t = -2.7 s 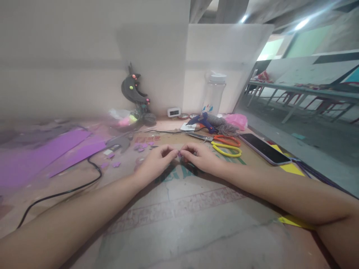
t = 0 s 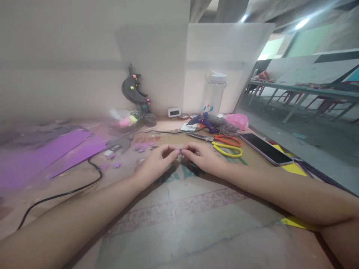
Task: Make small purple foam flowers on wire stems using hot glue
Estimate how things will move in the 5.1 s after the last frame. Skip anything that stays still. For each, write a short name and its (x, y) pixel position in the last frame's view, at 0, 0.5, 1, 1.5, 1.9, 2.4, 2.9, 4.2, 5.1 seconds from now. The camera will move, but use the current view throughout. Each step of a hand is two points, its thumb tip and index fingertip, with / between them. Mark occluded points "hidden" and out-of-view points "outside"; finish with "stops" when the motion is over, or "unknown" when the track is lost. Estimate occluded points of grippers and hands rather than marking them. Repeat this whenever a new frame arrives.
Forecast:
small purple foam flower with thin stem: (181, 152) (179, 150) (178, 148) (178, 149) (178, 148) (178, 149) (177, 147) stops
blue hot glue gun: (201, 121) (201, 121) (201, 121) (201, 121) (202, 120) (203, 115) (213, 138) (208, 149) (207, 149)
right hand: (182, 151)/(183, 157) (182, 151)/(184, 157) (182, 152)/(181, 152) (206, 123)/(205, 119) (207, 127)/(205, 121) (201, 122)/(202, 123) (202, 142)/(203, 145) (200, 154)/(206, 155) (200, 155)/(206, 156)

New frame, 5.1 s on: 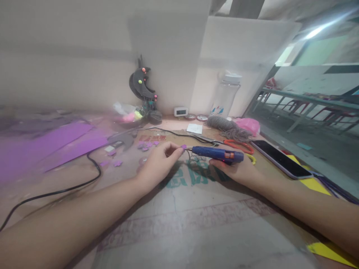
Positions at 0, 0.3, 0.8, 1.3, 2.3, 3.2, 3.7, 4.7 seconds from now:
right hand: (210, 160)/(216, 161) (210, 160)/(217, 162) (211, 159)/(217, 162) (211, 158)/(218, 161) (210, 157)/(219, 160) (210, 157)/(219, 160) (210, 157)/(219, 159) (210, 154)/(213, 154)

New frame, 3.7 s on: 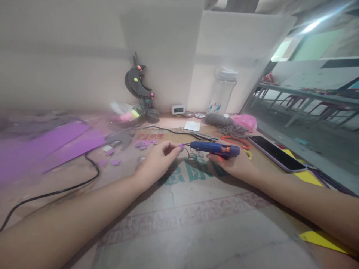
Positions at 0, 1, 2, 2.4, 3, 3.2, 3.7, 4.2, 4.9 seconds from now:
blue hot glue gun: (216, 149) (216, 144) (215, 148) (215, 137) (203, 114) (201, 117) (203, 119) stops
right hand: (208, 153)/(216, 156) (207, 151)/(210, 151) (207, 153)/(212, 154) (208, 144)/(210, 147) (201, 120)/(202, 117) (200, 121)/(201, 118) (205, 124)/(206, 118) (188, 156)/(187, 146) (190, 152)/(195, 150)

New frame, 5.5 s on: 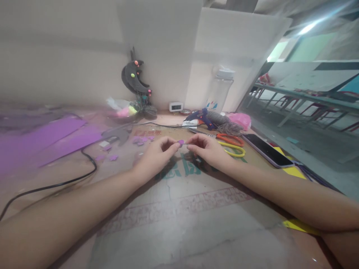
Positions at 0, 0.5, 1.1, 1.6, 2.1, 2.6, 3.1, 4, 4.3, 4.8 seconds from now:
small purple foam flower with thin stem: (181, 142) (183, 145) (186, 150) (181, 142) (182, 147) (184, 147) (185, 152) (185, 150) stops
left hand: (182, 144)/(179, 149) (184, 146)/(181, 152) (186, 152)/(182, 158) (182, 144)/(178, 149) (184, 150)/(181, 155) (180, 149)/(182, 140) (182, 148)/(182, 146) (182, 148)/(181, 153) (183, 151)/(180, 153) (184, 151)/(183, 155)
right hand: (187, 147)/(187, 144) (189, 143)/(187, 149) (188, 145)/(185, 150) (187, 147)/(187, 150) (186, 149)/(183, 151) (186, 148)/(187, 150) (189, 151)/(190, 152) (190, 149)/(190, 151) (190, 149)/(190, 151) (187, 149)/(185, 151)

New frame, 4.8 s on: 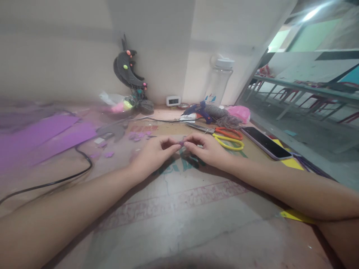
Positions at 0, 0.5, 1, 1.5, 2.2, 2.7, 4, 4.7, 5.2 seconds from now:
right hand: (184, 144)/(182, 146) (184, 146)/(183, 149) (184, 147)/(184, 150) (185, 143)/(186, 148) (184, 144)/(184, 148) (185, 145)/(184, 147) (184, 144)/(184, 148) (191, 134)/(184, 137) (189, 136)/(189, 142)

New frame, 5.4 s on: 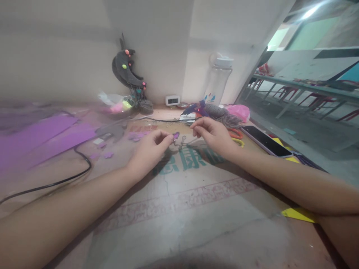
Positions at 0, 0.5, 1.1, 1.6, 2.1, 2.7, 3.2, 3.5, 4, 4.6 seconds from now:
small purple foam flower with thin stem: (176, 136) (178, 137) (179, 142) stops
small metal thread snips: hidden hidden (170, 126) (188, 142) (188, 140) (189, 140) (188, 140) (188, 140) (188, 141) (194, 131)
left hand: (174, 137)/(172, 143) (176, 138)/(173, 144) (178, 141)/(175, 148) stops
right hand: (195, 128)/(192, 130) (187, 135)/(180, 134) (177, 133)/(170, 126) (198, 144)/(192, 137) (197, 144)/(192, 136) (198, 144)/(192, 137) (198, 144)/(192, 137) (198, 144)/(192, 138) (198, 144)/(192, 138) (199, 137)/(194, 129)

